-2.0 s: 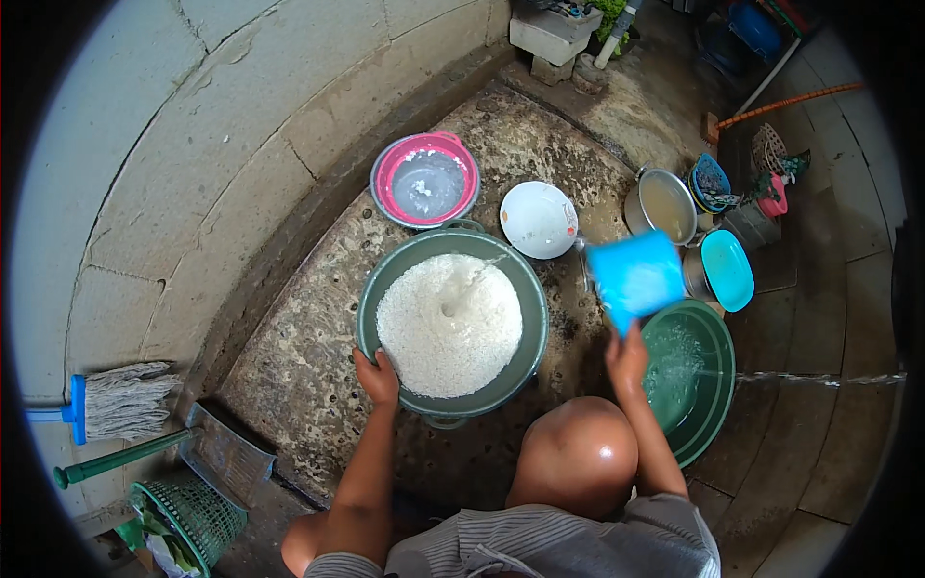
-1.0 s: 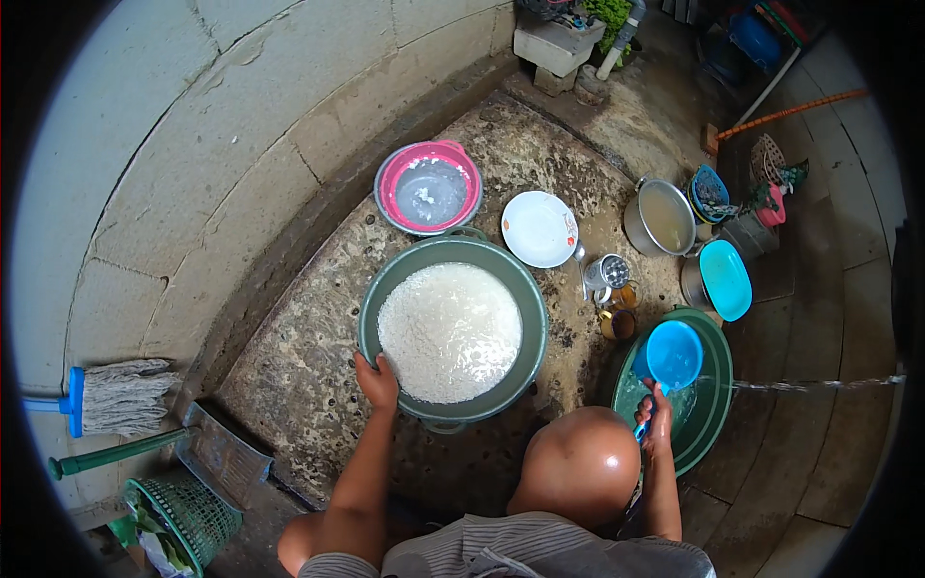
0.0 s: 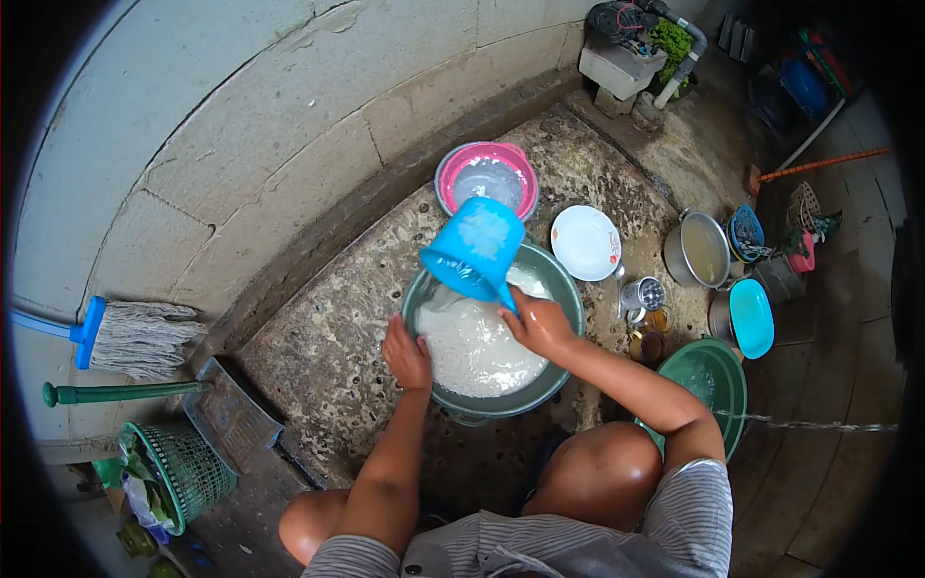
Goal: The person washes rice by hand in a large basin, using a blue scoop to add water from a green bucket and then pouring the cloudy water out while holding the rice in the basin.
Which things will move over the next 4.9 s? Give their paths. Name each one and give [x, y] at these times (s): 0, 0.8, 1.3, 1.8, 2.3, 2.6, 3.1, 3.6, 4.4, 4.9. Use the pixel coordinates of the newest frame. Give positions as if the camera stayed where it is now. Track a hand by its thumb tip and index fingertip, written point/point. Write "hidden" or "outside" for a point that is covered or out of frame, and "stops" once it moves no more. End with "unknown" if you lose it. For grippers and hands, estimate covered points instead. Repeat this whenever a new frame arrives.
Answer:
blue plastic water scoop: [474, 250] [709, 407] [664, 393] [700, 355] [599, 285] [633, 297] [675, 441] [666, 433] [643, 414] [643, 414]
left hand: [415, 335]/[400, 320] [433, 344]/[433, 320] [432, 348]/[429, 334] [491, 364]/[490, 354] [521, 323]/[515, 319] [499, 325]/[492, 322] [427, 325]/[415, 316] [421, 342]/[411, 334] [429, 335]/[423, 331] [418, 342]/[411, 337]
right hand: [505, 314]/[508, 284] [677, 430]/[696, 425] [642, 423]/[640, 421] [668, 408]/[667, 400] [601, 353]/[606, 318] [631, 356]/[637, 326] [686, 440]/[707, 430] [519, 303]/[535, 293] [492, 297]/[489, 287] [461, 317]/[463, 308]

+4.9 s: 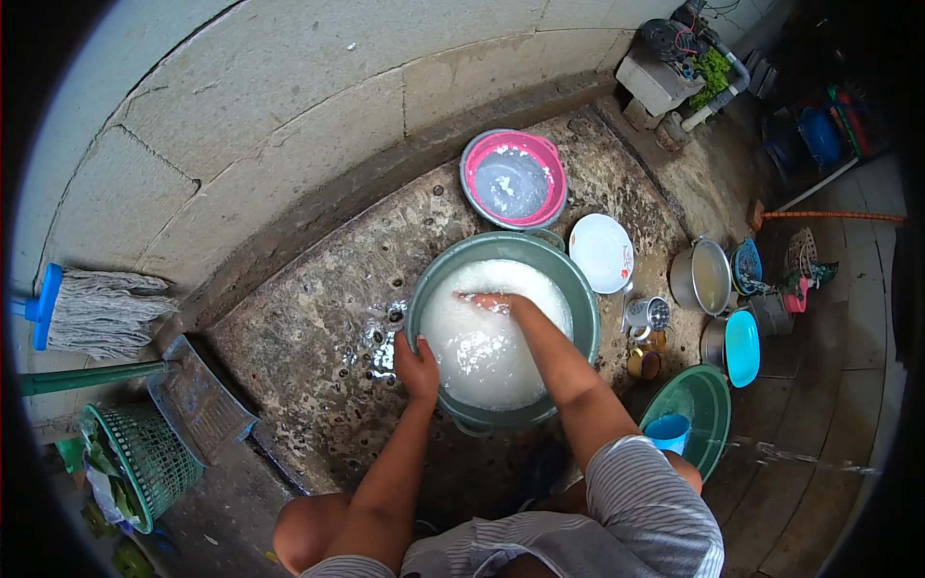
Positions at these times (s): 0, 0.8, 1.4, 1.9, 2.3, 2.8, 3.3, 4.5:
right hand: [465, 314]/[465, 303] [493, 302]/[503, 298] [531, 314]/[518, 316] [491, 298]/[471, 307] [470, 317]/[469, 290] [481, 314]/[455, 321] [510, 277]/[498, 276] [489, 307]/[498, 296]

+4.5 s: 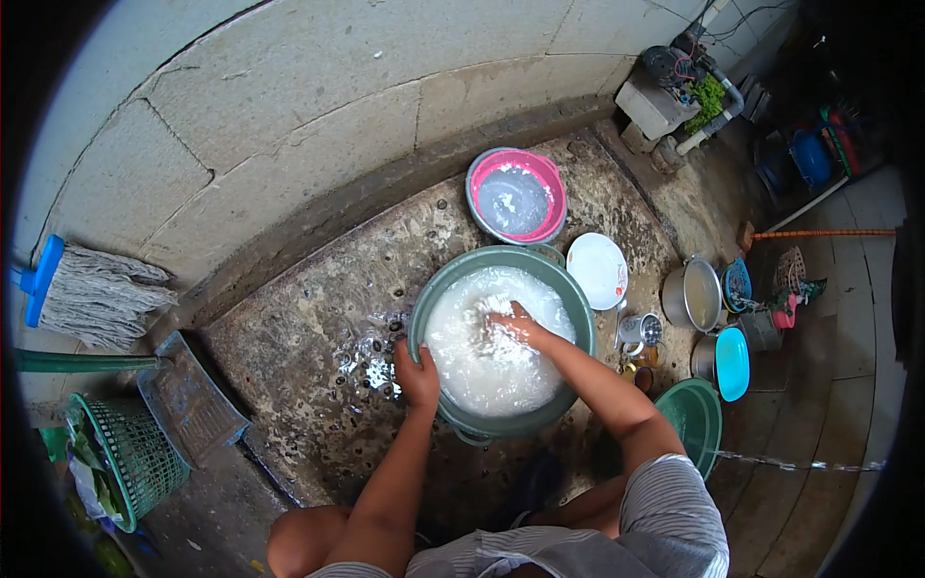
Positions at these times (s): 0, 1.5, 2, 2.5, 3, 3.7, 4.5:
left hand: [422, 345]/[414, 341] [419, 346]/[412, 343] [407, 342]/[402, 340] [407, 338]/[396, 335] [410, 340]/[403, 337] [416, 342]/[411, 339] [416, 342]/[411, 342]
right hand: [487, 320]/[495, 310] [514, 340]/[525, 344] [490, 327]/[454, 329] [463, 327]/[469, 303] [466, 334]/[446, 344] [457, 329]/[458, 316] [496, 312]/[497, 321]

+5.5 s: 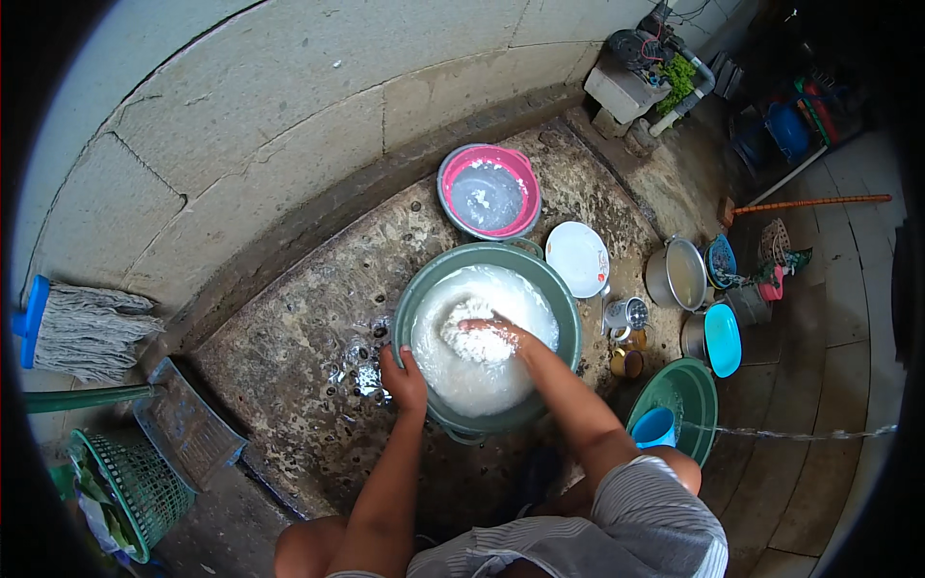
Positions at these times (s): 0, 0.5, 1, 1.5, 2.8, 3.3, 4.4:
left hand: [404, 349]/[398, 346] [416, 344]/[411, 343] [413, 343]/[409, 343] [418, 340]/[413, 340] [426, 339]/[421, 339] [412, 342]/[407, 343] [414, 343]/[409, 342]
right hand: [468, 317]/[465, 322] [471, 328]/[466, 309] [469, 332]/[447, 346] [482, 313]/[468, 292] [532, 342]/[538, 337] [498, 318]/[463, 317] [465, 347]/[450, 352]

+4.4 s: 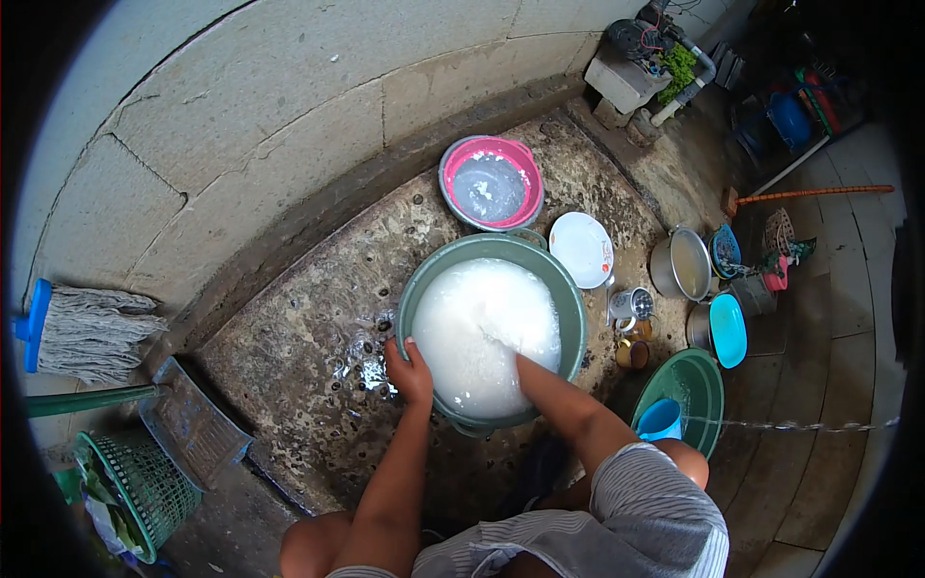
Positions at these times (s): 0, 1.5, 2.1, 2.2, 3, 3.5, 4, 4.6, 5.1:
right hand: [459, 342]/[444, 348] [460, 345]/[454, 336] [476, 334]/[479, 332] [471, 340]/[473, 343] [470, 301]/[471, 315] [447, 331]/[436, 325] [470, 359]/[455, 361] [504, 331]/[515, 316] [492, 318]/[458, 330]

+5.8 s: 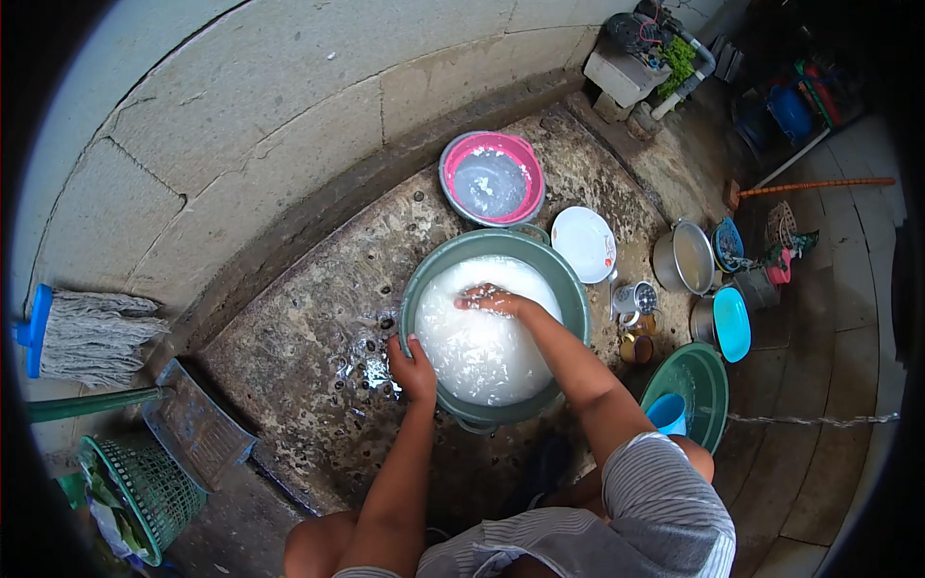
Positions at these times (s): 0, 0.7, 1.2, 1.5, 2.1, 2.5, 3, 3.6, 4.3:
right hand: [461, 310]/[459, 295] [474, 337]/[457, 342] [437, 323]/[429, 310] [440, 344]/[435, 341] [479, 314]/[482, 324] [483, 315]/[498, 309] [459, 340]/[449, 348] [471, 303]/[469, 286] [464, 354]/[448, 357]

